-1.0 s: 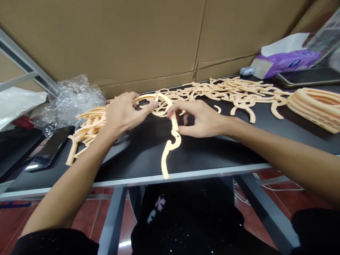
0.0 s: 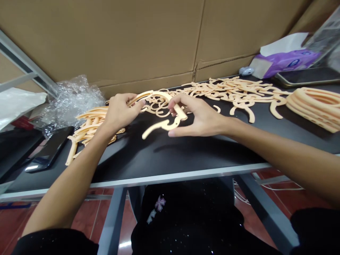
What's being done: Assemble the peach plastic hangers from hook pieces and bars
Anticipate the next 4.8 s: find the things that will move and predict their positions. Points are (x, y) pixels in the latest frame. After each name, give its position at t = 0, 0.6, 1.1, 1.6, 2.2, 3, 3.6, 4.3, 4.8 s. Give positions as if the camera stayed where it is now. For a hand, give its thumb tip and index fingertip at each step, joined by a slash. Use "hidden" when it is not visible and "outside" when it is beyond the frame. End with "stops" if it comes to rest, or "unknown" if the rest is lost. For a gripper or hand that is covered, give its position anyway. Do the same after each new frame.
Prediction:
peach folding hanger: (154, 94) (161, 91) (168, 86) (172, 82) (171, 89) (171, 86) (172, 83) (170, 108) (165, 127)
left hand: (144, 102)/(143, 105) (137, 90)/(142, 106) (141, 100)/(138, 88) (130, 91)/(122, 90) (123, 90)/(116, 88) (151, 107)/(142, 94) (154, 114)/(151, 114) (147, 103)/(141, 104) (166, 113)/(160, 112)
right hand: (168, 135)/(169, 112) (184, 86)/(187, 86) (201, 75)/(203, 75) (213, 56)/(207, 75) (197, 72)/(201, 81) (200, 69)/(199, 81) (203, 65)/(201, 80) (191, 76)/(199, 89) (164, 115)/(176, 124)

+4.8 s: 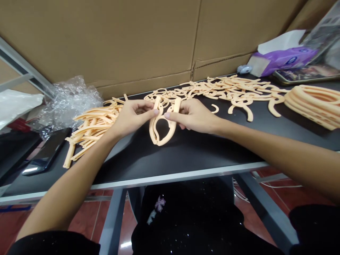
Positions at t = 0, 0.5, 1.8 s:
peach folding hanger: (163, 127) (161, 135) (156, 135)
left hand: (163, 113)/(158, 112) (163, 122)/(162, 118) (160, 130)/(162, 119)
right hand: (162, 116)/(174, 124) (164, 121)/(184, 128) (168, 140)/(164, 126)

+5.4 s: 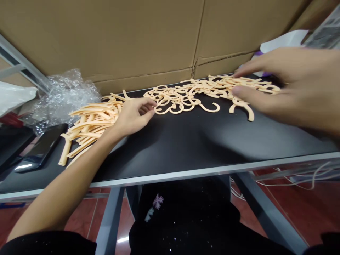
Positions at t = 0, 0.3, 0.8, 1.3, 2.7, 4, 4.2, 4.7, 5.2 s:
peach plastic hook: hidden hidden (180, 107) (187, 107) (183, 109) (190, 102) (191, 108) (189, 107) (186, 111)
left hand: (154, 113)/(157, 109) (137, 101)/(141, 98) (131, 115)/(138, 112) (135, 116)/(139, 113) (150, 125)/(154, 126) (149, 130)/(157, 129) (145, 128)/(154, 128) (160, 129)/(165, 126) (170, 128)/(170, 130)

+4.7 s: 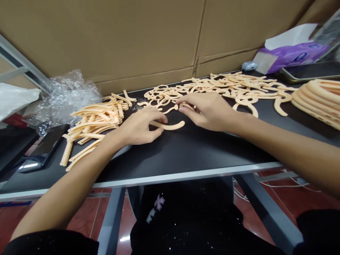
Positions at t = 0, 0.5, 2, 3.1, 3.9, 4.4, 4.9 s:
peach plastic hook: (190, 107) (187, 111) (184, 108) (183, 106) stops
peach curved hanger bar: (161, 125) (163, 129) (154, 121) (154, 121) (153, 118) (152, 123) (152, 122)
left hand: (161, 129)/(166, 126) (170, 129)/(171, 130) (171, 128)/(170, 130) (170, 128)/(170, 130) (171, 127)/(169, 129) (169, 126)/(168, 130) (167, 127)/(167, 129)
right hand: (181, 109)/(175, 105) (184, 115)/(185, 116) (173, 123)/(180, 122) (173, 122)/(183, 122) (176, 121)/(182, 122) (175, 123)/(183, 123) (170, 122)/(182, 122)

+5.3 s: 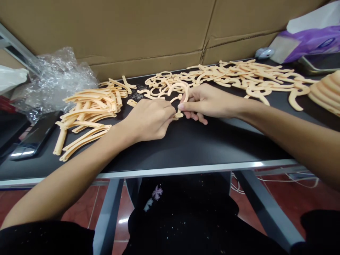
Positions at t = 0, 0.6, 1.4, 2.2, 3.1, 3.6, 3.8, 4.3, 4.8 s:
peach plastic hook: (185, 93) (182, 94) (182, 96) (190, 86) (147, 28) (163, 48) (180, 72) (183, 83) (184, 84)
peach curved hanger bar: (152, 109) (151, 108) (151, 110) (150, 112) (106, 75) (119, 82) (138, 96) (145, 103) (145, 108)
peach curved hanger bar: (88, 140) (88, 140) (88, 140) (88, 140) (88, 140) (133, 130) (158, 124) (185, 99) (193, 91)
left hand: (169, 117)/(168, 119) (170, 117)/(167, 120) (168, 118)/(166, 121) (172, 111)/(169, 105) (138, 70)/(141, 65) (146, 84)/(150, 79) (159, 100)/(163, 99) (163, 105)/(167, 105) (170, 109)/(173, 110)
right hand: (171, 113)/(184, 112) (171, 114)/(184, 113) (177, 114)/(182, 114) (173, 101)/(182, 103) (128, 142)/(123, 137) (148, 133)/(141, 132) (174, 124)/(169, 126) (190, 92)/(189, 95) (179, 103)/(182, 102)

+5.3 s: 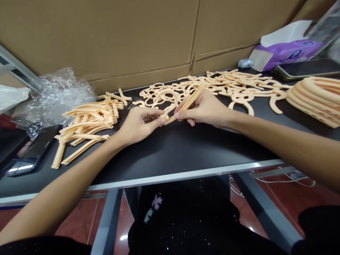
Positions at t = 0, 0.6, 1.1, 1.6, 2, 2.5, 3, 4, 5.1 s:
peach plastic hook: (173, 96) (165, 100) (165, 115) (168, 120) (172, 115) (174, 111) (173, 109) (167, 104) (162, 111)
peach curved hanger bar: (143, 121) (144, 119) (142, 123) (142, 121) (141, 122) (142, 123) (142, 125) (141, 118) (141, 131)
peach curved hanger bar: (186, 105) (190, 99) (193, 101) (194, 106) (193, 107) (193, 106) (191, 105) (186, 107) (184, 126)
left hand: (168, 121)/(169, 120) (166, 121)/(166, 120) (164, 122)/(168, 123) (165, 124)/(168, 125) (165, 124)/(168, 125) (166, 123)/(168, 125) (166, 122)/(168, 125) (157, 115)/(161, 115) (176, 141)/(172, 143)
right hand: (171, 119)/(177, 115) (176, 111)/(180, 107) (176, 112)/(177, 110) (178, 114)/(176, 117) (179, 116)/(176, 117) (176, 117)/(178, 116) (177, 118)/(179, 116) (189, 88)/(194, 95) (177, 128)/(182, 127)

